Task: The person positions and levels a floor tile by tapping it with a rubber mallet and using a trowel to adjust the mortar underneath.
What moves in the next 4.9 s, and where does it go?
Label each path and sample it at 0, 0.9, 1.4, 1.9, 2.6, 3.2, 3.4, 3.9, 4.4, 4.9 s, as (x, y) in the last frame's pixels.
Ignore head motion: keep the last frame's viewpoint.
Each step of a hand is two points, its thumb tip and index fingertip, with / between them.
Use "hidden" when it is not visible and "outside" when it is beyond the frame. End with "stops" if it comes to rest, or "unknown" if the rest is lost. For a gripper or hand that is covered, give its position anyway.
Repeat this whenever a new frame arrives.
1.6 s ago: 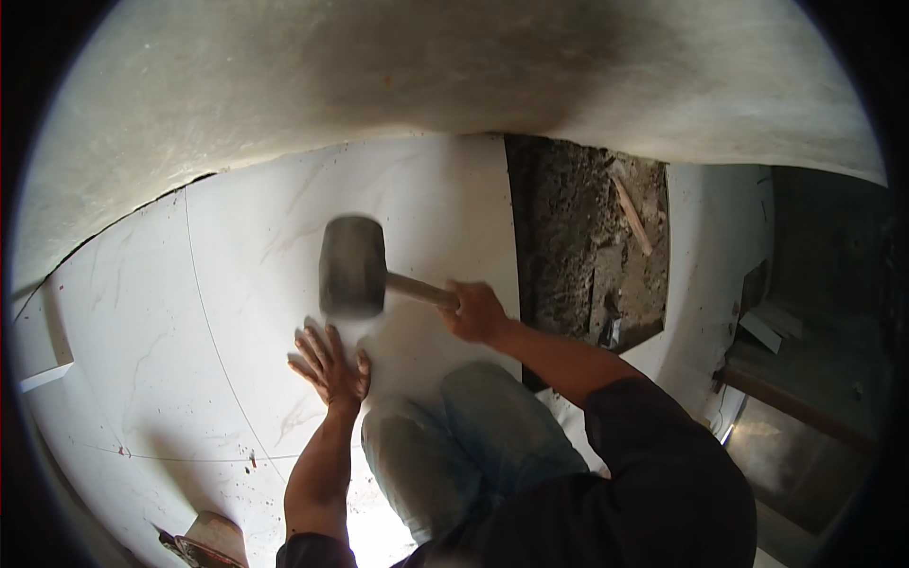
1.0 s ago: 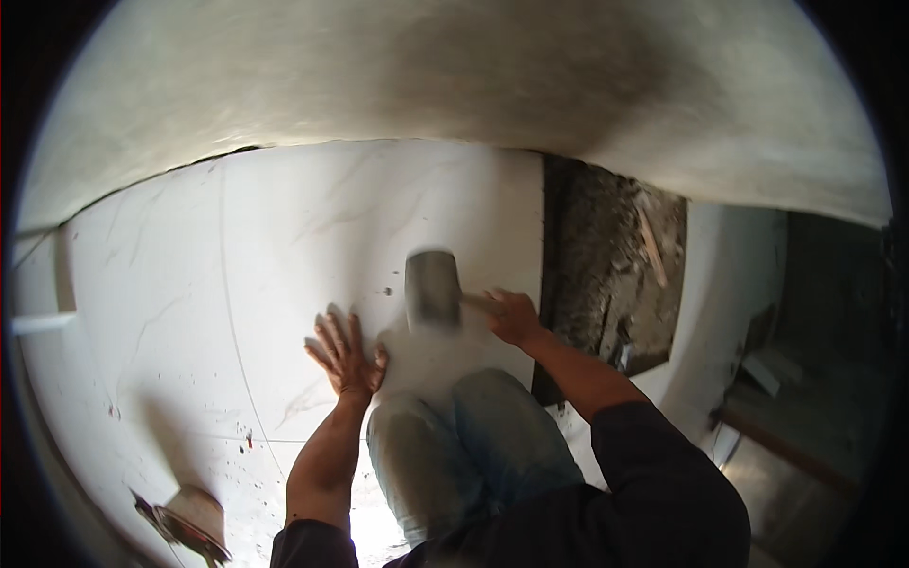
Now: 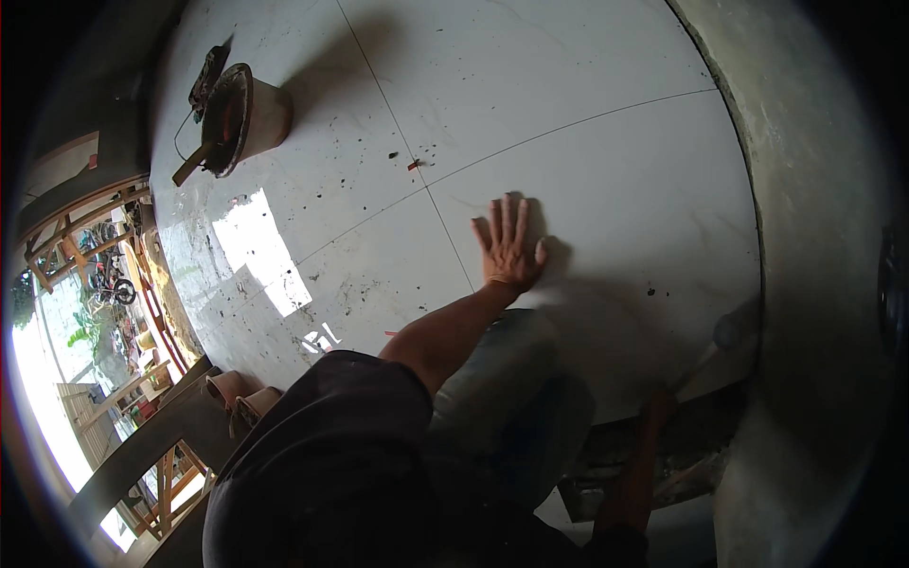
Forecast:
rubber mallet with wooden handle: (717, 344) (700, 350) (700, 341) (703, 382) (690, 353) (652, 367) (676, 324) (665, 333) (636, 352) (704, 357)
left hand: (543, 247)/(526, 203) (467, 243)/(440, 201) (491, 200)/(451, 168) (578, 181)/(561, 130) (653, 160)/(656, 108) (651, 159)/(654, 108) unknown
right hand: (655, 386)/(659, 387) (651, 393)/(656, 393) (655, 386)/(664, 374) (659, 376)/(658, 379) (643, 381)/(637, 388) (627, 375)/(627, 381) (622, 367)/(619, 374) (639, 385)/(638, 387) (642, 383)/(643, 382) (645, 376)/(643, 380)

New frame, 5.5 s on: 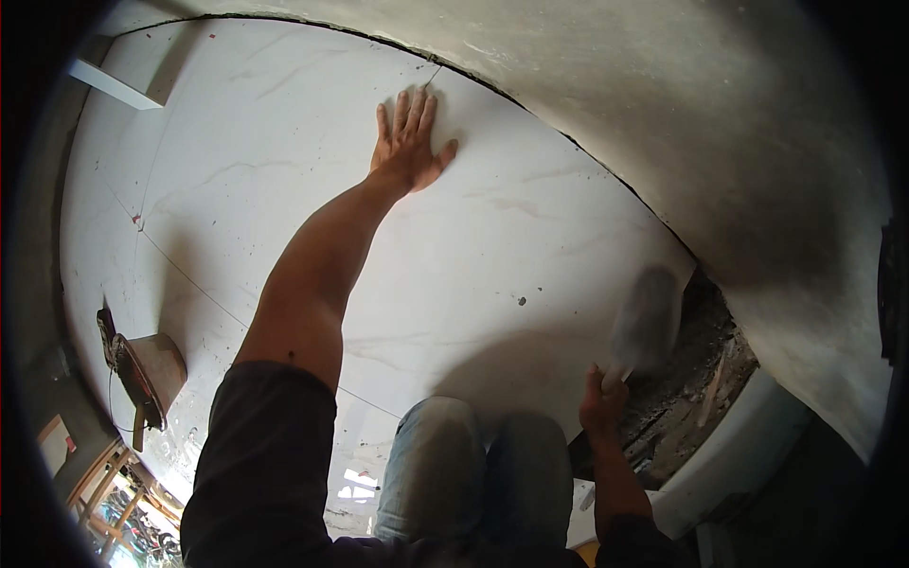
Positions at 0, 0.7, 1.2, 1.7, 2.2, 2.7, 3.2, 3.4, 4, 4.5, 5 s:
rubber mallet with wooden handle: (642, 329) (598, 331) (599, 340) (522, 296) (508, 312) (519, 351) (474, 332) (513, 358) (580, 312) (531, 306) (562, 309)
left hand: (452, 141)/(431, 94) (439, 198)/(399, 165) (356, 336)/(313, 323) (461, 149)/(427, 108) unknown
right hand: (593, 369)/(589, 376) (577, 365)/(581, 365) (570, 381)/(577, 387) (548, 366)/(552, 363) (541, 374)/(547, 372) (544, 380)/(556, 366) (526, 379)/(537, 367) (536, 370)/(544, 362) (564, 370)/(567, 384) (521, 365)/(536, 377) (536, 360)/(539, 363)

